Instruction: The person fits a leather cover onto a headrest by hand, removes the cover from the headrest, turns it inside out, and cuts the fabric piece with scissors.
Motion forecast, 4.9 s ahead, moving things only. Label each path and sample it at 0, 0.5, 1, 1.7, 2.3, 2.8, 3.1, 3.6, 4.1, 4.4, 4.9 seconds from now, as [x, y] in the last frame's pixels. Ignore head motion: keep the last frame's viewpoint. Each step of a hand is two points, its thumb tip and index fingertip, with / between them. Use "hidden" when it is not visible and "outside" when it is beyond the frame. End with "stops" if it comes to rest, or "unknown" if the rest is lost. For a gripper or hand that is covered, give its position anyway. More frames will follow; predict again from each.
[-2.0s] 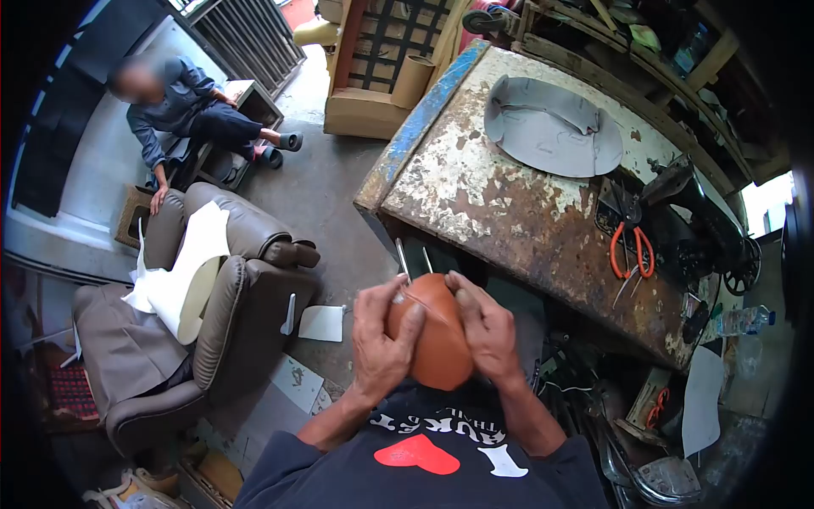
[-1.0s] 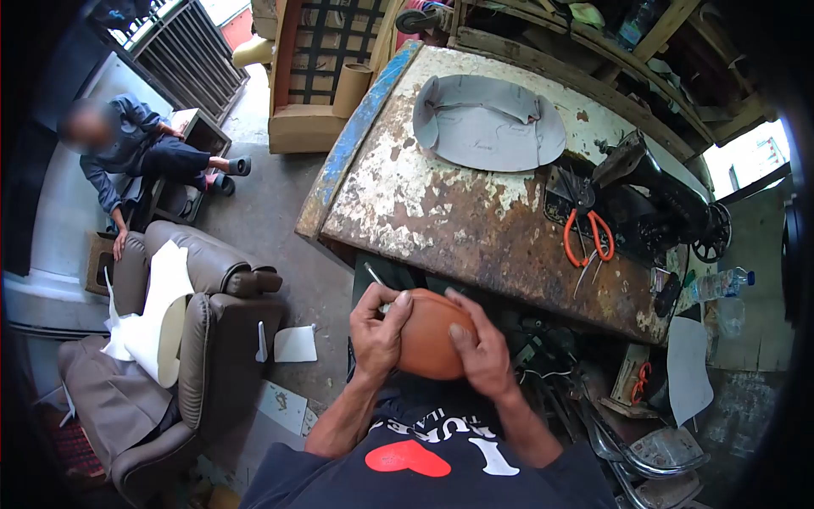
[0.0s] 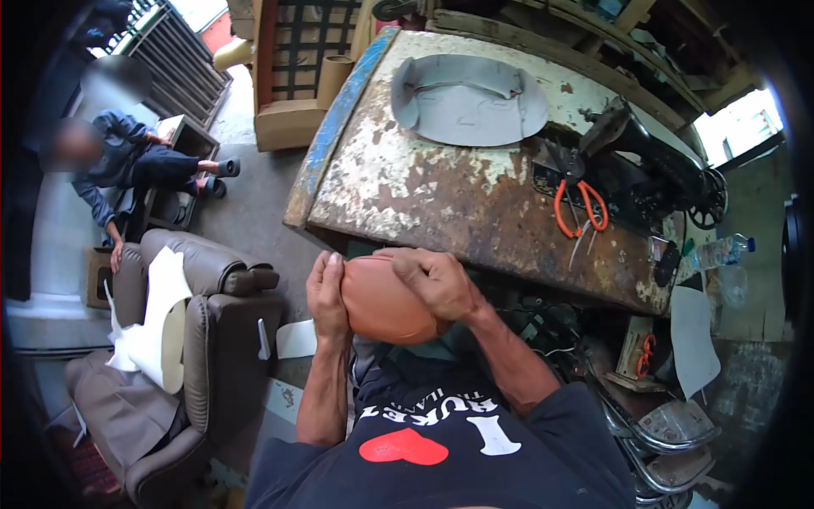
brown leather headrest cover: [385, 302] [358, 325] [382, 362] [421, 357] [426, 360] [406, 366] [406, 363] [429, 362] [384, 310] [390, 309] [361, 350]
grey fabric headrest with metal prongs: [411, 323] [398, 340] [386, 356] hidden hidden [404, 356] [403, 358] [428, 351] hidden hidden hidden
left hand: [335, 256]/[342, 274] [289, 283]/[311, 283] [342, 287]/[347, 302] [419, 324]/[397, 284] [414, 312]/[401, 309] [390, 322]/[373, 323] [370, 328]/[364, 331] [431, 310]/[431, 272] [330, 254]/[371, 242] [329, 262]/[365, 246] [316, 325]/[338, 298]
right hand: [395, 264]/[387, 257] [351, 277]/[350, 280] [388, 315]/[394, 295] [416, 306]/[425, 300] [431, 304]/[447, 318] [440, 346]/[446, 304] [427, 352]/[442, 305] [411, 288]/[430, 287] [383, 339]/[414, 275] [401, 331]/[416, 272] [364, 336]/[353, 279]

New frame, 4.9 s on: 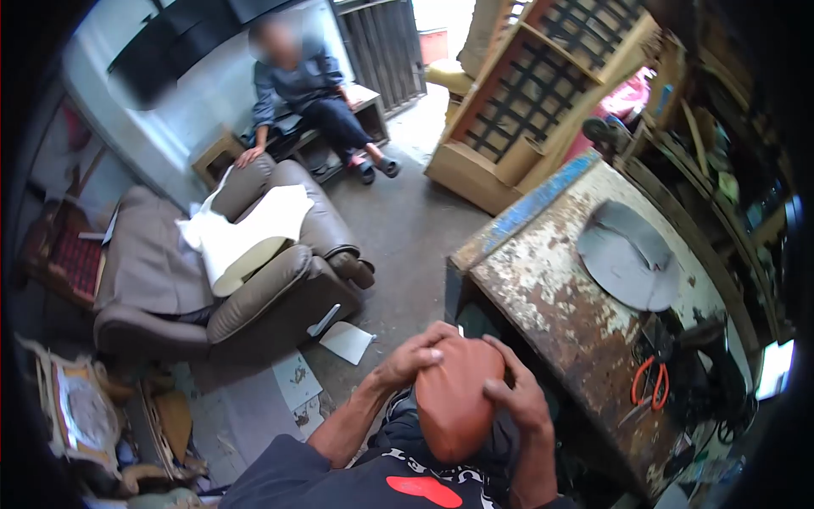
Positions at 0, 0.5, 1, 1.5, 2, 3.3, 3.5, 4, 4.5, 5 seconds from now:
brown leather headrest cover: [457, 394] [474, 416] [476, 399] [486, 388] [489, 404] [453, 487] outside [630, 389] [731, 446] [613, 340]
grey fabric headrest with metal prongs: hidden [476, 409] [491, 394] [505, 389] [505, 380] [480, 394] [509, 378] [530, 417] [585, 188] [623, 234]
left hand: [437, 354]/[459, 344] [443, 424]/[463, 395] [459, 419]/[460, 395] [470, 431]/[476, 402] [482, 392]/[470, 392] [450, 337]/[431, 324] [482, 367]/[464, 325] [489, 418]/[510, 351] [475, 175]/[504, 174] [567, 349]/[562, 297]
right hand: [480, 386]/[486, 339] [496, 435]/[490, 399] [496, 428]/[516, 415] [505, 455]/[525, 418] [510, 425]/[524, 412] outside/[470, 505] outside/[547, 497] [671, 431]/[679, 403] unknown

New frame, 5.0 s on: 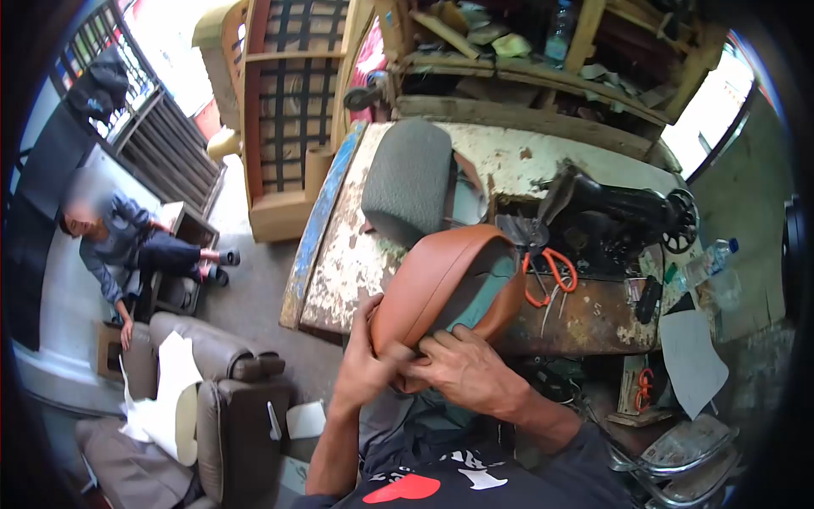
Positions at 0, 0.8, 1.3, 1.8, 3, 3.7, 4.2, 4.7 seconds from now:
brown leather headrest cover: [448, 290] [440, 301] [432, 303] [429, 309] [397, 326] [385, 330] [369, 338] [393, 356]
left hand: [405, 334]/[374, 291] [369, 324]/[364, 303] [376, 351]/[354, 323] [389, 343]/[360, 321] [329, 343]/[340, 307] [326, 341]/[332, 313] [299, 347]/[292, 343] [355, 336]/[356, 329]
right hand: [422, 378]/[412, 367] [463, 360]/[455, 345] [453, 365]/[443, 352] [427, 376]/[423, 352] [418, 339]/[420, 308] [384, 340]/[374, 327] [395, 317]/[394, 307] [394, 332]/[390, 319]

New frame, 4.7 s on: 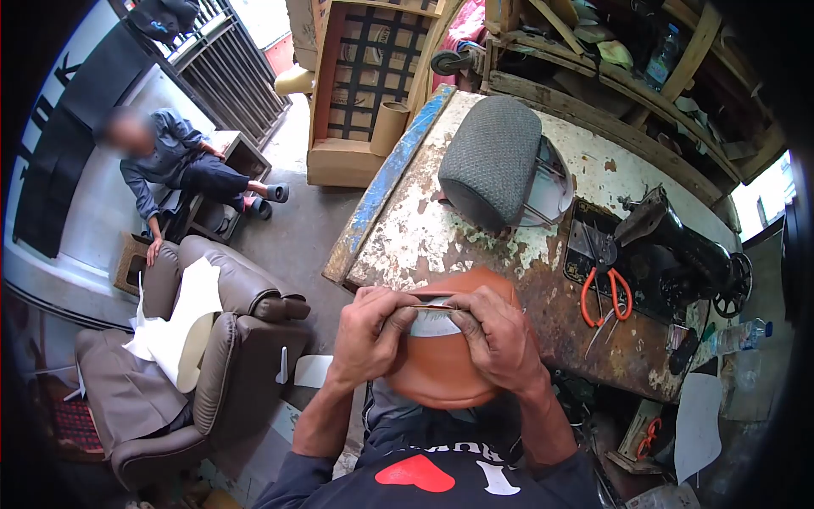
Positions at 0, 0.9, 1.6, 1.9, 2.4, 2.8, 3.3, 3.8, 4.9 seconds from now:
brown leather headrest cover: [448, 344] [439, 347] [438, 303] [439, 295] [440, 295] [442, 294] [445, 304] [456, 305] [455, 304]
left hand: [412, 311]/[414, 304] [392, 310]/[401, 315] [399, 343]/[399, 312] [398, 341]/[399, 320] [397, 347]/[400, 340] [400, 343]/[405, 340] [406, 337]/[402, 334] [410, 334]/[403, 329] [406, 335]/[396, 302]
right hand: [457, 319]/[456, 304] [490, 314]/[480, 272] [470, 335]/[464, 295] [470, 339]/[460, 326] [470, 343]/[464, 331] [473, 338]/[469, 327] [493, 320]/[494, 303] [564, 297]/[568, 281] [595, 298]/[616, 281]

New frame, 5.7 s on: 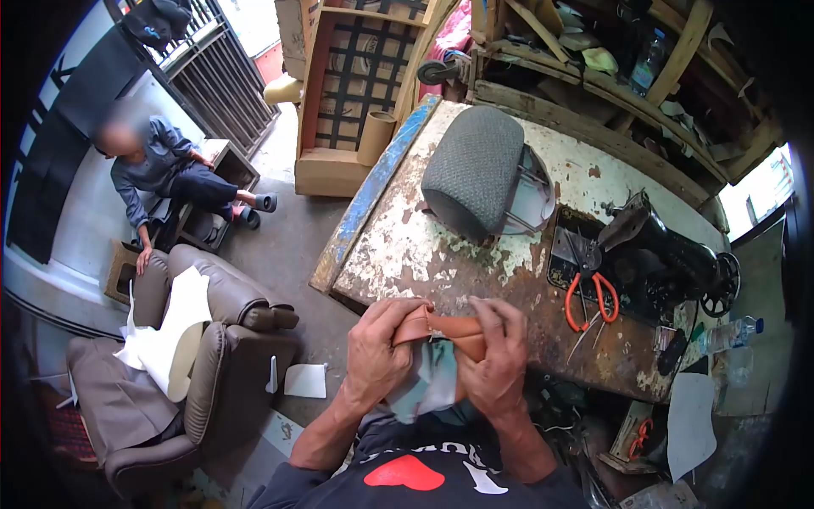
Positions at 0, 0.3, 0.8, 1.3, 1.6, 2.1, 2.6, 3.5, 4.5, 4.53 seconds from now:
brown leather headrest cover: [435, 360] [439, 424] [442, 400] [429, 374] [441, 374] [445, 350] [411, 343] [412, 340] [409, 318] [409, 316]
left hand: [416, 325]/[424, 303] [426, 382]/[430, 387] [391, 360]/[427, 342] [354, 346]/[417, 334] [398, 360]/[423, 333] [402, 396]/[429, 349] [365, 377]/[406, 298] [322, 295]/[353, 272] [359, 353]/[372, 315] [357, 348]/[370, 311]
right hand: [460, 337]/[473, 301] [452, 371]/[451, 359] [463, 333]/[448, 326] [473, 321]/[456, 315] [490, 307]/[455, 304] [507, 288]/[491, 283] [481, 317]/[489, 290] [491, 319]/[488, 310] [487, 258]/[496, 246] [483, 259]/[498, 245]

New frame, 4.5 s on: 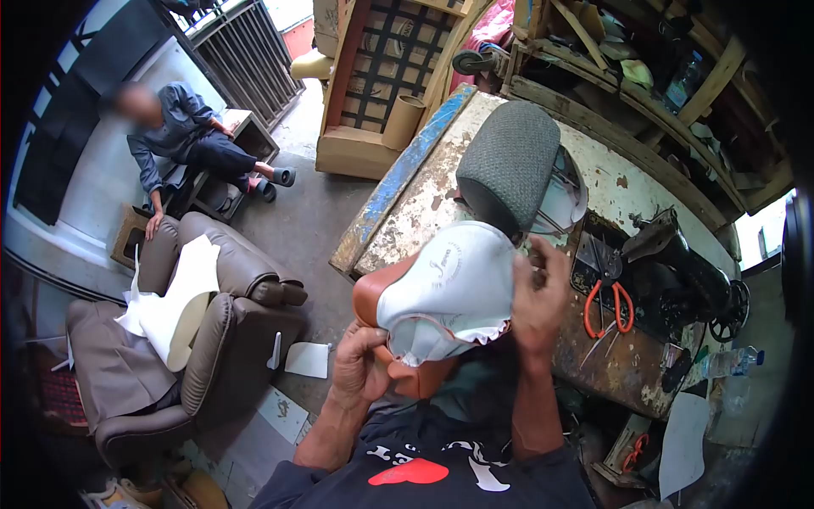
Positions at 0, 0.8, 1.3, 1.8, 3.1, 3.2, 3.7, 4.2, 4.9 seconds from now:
brown leather headrest cover: [438, 305] [398, 252] [397, 269] [395, 268] [408, 281] [411, 280] [455, 266] [465, 257] [462, 262]
left hand: [380, 334]/[397, 296] [357, 311]/[360, 268] [369, 310]/[380, 286] [413, 322]/[361, 271] [367, 321]/[337, 299] [375, 319]/[345, 296] [478, 315]/[473, 293] [500, 314]/[504, 291] [475, 300]/[486, 290]
right hand: [517, 255]/[532, 242] [430, 310]/[429, 289] [443, 316]/[447, 304] [437, 313]/[453, 308] [440, 315]/[450, 298] [443, 315]/[455, 294] [494, 317]/[507, 296] [516, 307]/[520, 296] [513, 292]/[511, 295]

